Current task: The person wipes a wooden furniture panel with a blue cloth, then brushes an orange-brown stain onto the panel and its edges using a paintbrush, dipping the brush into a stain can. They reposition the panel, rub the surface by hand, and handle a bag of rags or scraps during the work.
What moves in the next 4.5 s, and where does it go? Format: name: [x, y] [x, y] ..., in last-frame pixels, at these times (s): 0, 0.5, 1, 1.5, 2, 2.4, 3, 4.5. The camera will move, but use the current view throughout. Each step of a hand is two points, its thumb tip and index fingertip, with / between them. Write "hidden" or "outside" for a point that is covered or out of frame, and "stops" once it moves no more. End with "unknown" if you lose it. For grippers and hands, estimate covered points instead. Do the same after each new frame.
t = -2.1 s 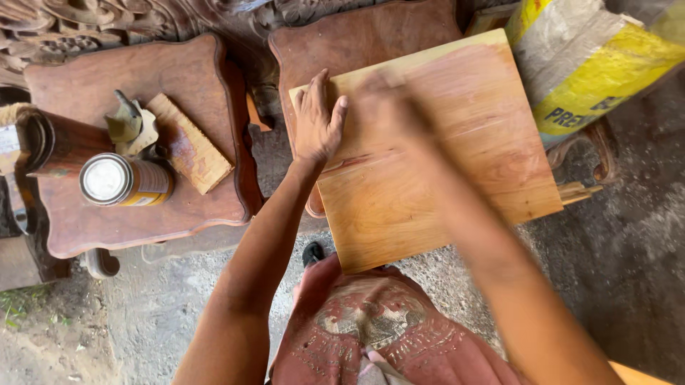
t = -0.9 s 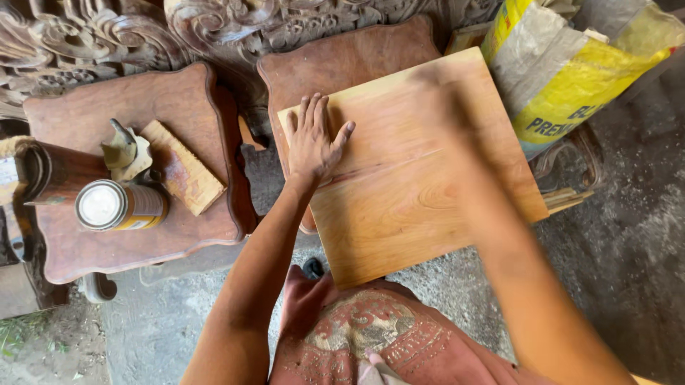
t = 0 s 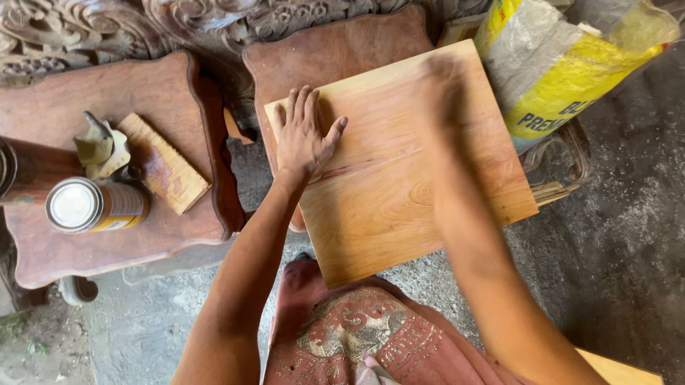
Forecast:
square light wooden panel: [400, 161] [402, 161] [401, 160] [403, 160] [403, 160] [405, 159] [402, 159] [377, 151]
small piece of sandpaper: hidden [477, 82] hidden hidden hidden hidden [450, 84] [454, 148]
left hand: [344, 120]/[311, 92] [344, 117]/[310, 90] [343, 116]/[313, 91] [341, 115]/[312, 90] [326, 110]/[307, 88] [309, 107]/[295, 83] [305, 107]/[292, 87] [304, 213]/[279, 215]
right hand: [424, 71]/[422, 56] [425, 85]/[427, 66] [415, 107]/[415, 89] [376, 126]/[371, 109] [420, 97]/[421, 76] [358, 102]/[353, 82] [423, 89]/[429, 68] [458, 164]/[449, 148]

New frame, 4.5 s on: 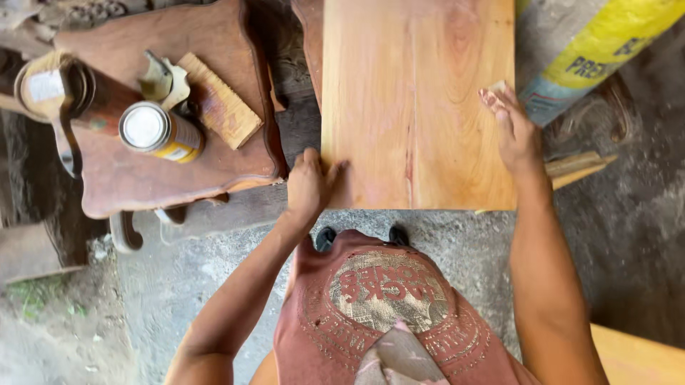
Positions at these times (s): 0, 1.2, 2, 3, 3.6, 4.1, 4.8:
square light wooden panel: [418, 98] [401, 100] [406, 93] [412, 95] [409, 96] [405, 99] [408, 111]
left hand: [343, 164]/[318, 166] [366, 147]/[364, 122] [347, 85]/[359, 56] [322, 65]/[319, 34] [343, 98]/[347, 68] [390, 152]/[405, 130] [380, 96]/[374, 73]
right hand: [501, 108]/[492, 94] [403, 80]/[411, 42] [411, 80]/[417, 40] [418, 85]/[422, 50] [415, 86]/[420, 47] [416, 82]/[423, 46] [413, 77]/[418, 45]

